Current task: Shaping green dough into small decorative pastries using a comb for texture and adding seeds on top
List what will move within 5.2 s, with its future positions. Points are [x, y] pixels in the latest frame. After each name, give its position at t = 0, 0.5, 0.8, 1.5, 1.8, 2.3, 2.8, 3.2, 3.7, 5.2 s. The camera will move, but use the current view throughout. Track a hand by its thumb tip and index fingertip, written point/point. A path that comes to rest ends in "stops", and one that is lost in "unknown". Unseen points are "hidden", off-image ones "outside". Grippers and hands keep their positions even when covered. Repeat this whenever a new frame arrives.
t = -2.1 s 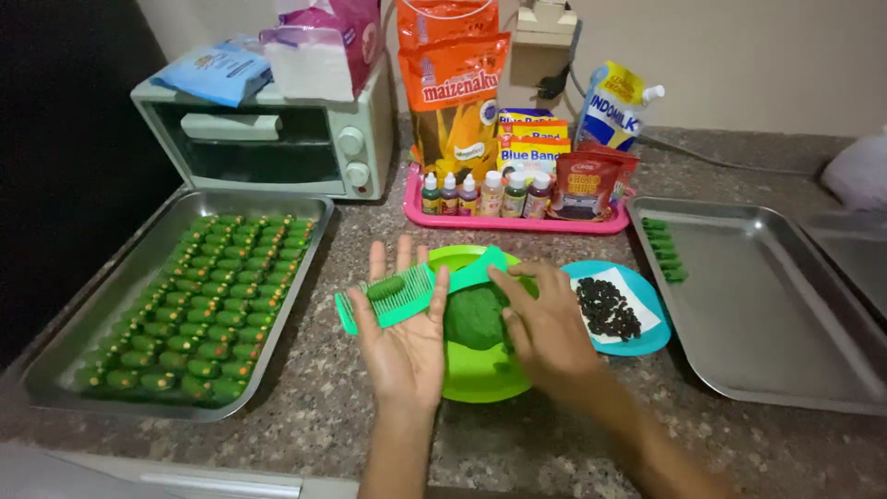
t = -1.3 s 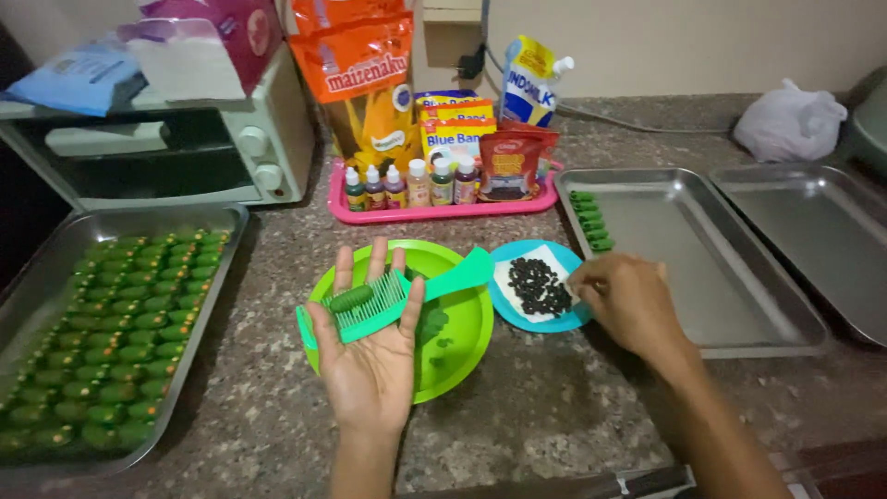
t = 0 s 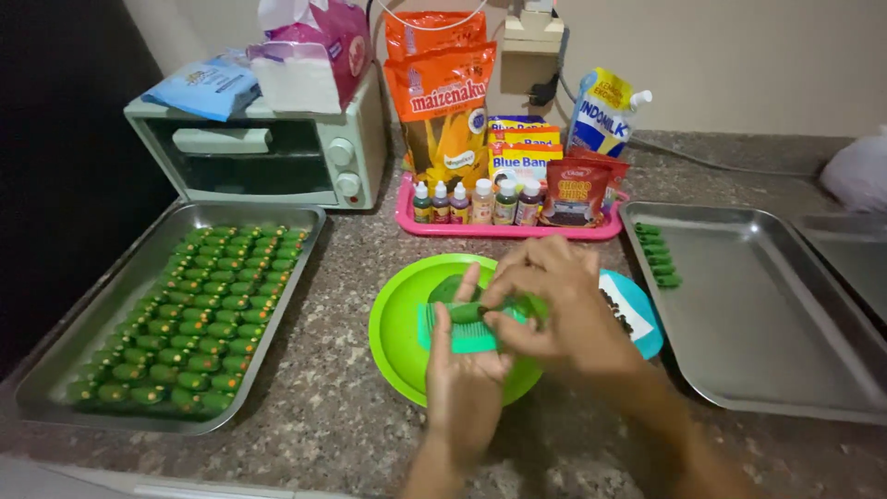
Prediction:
small green dough roll: [464, 312] [473, 315] [459, 313] [448, 310] [471, 318] [484, 321] [473, 319] [454, 307] [456, 310] [468, 316]
dark chocolate chip: hidden hidden hidden [462, 373] [487, 385] [492, 389] [487, 388] [467, 374] [467, 371] hidden
left hand: [440, 306]/[477, 266] [454, 317]/[493, 297] [431, 307]/[467, 269] [414, 305]/[456, 270] [453, 315]/[488, 298] [462, 314]/[502, 303] [454, 309]/[505, 289] [422, 302]/[464, 267] [429, 304]/[468, 269] [439, 308]/[476, 273]
right hand: [489, 319]/[489, 312] [485, 315]/[478, 312] [486, 351]/[483, 342] [476, 361]/[470, 367] [478, 311]/[474, 310] [481, 312]/[476, 314] [469, 319]/[463, 310] [467, 377]/[465, 370] [458, 367]/[469, 370] [468, 316]/[462, 333]

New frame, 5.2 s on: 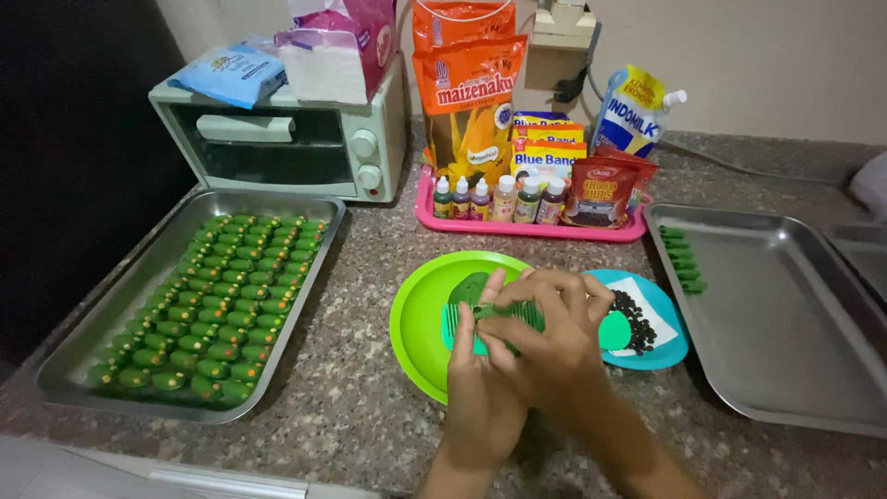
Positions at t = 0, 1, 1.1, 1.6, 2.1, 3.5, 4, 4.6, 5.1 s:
green plastic comb: [527, 328] [534, 332] [537, 334] [530, 325] [534, 317] [473, 300] [443, 294] stops
small green dough roll: [493, 315] [510, 315] [512, 320] [672, 259] [702, 292] [696, 300] stops
left hand: [463, 306]/[501, 271] [474, 303]/[517, 272] [477, 303]/[521, 272] [466, 295]/[507, 264] [473, 290]/[512, 260] [406, 284]/[443, 252] [368, 291]/[400, 250] stops
right hand: [494, 315]/[489, 332] [510, 331]/[508, 303] [514, 332]/[514, 310] [661, 270]/[665, 259] [710, 300]/[704, 293] [713, 315]/[695, 319] [521, 328]/[517, 292] [487, 352]/[494, 283] [491, 349]/[496, 307]

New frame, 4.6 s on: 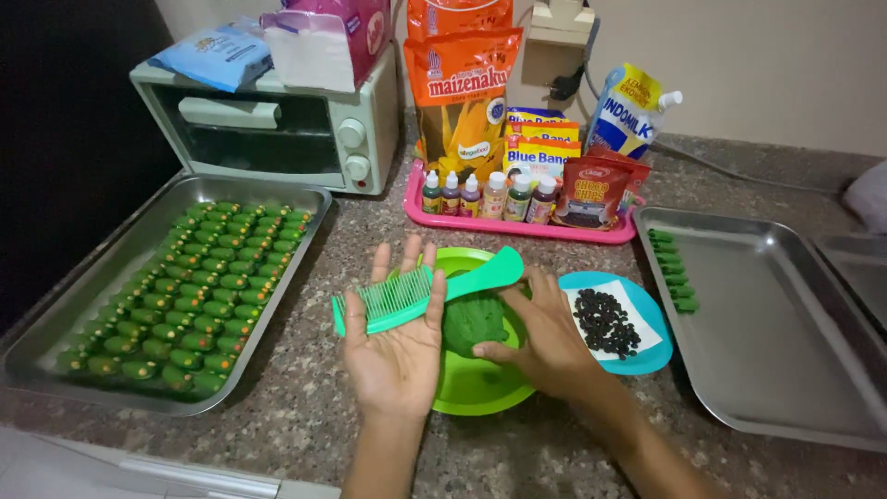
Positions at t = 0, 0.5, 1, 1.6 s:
right hand: [474, 351]/[483, 281] [478, 348]/[484, 305] [488, 351]/[493, 334] [502, 346]/[476, 316]

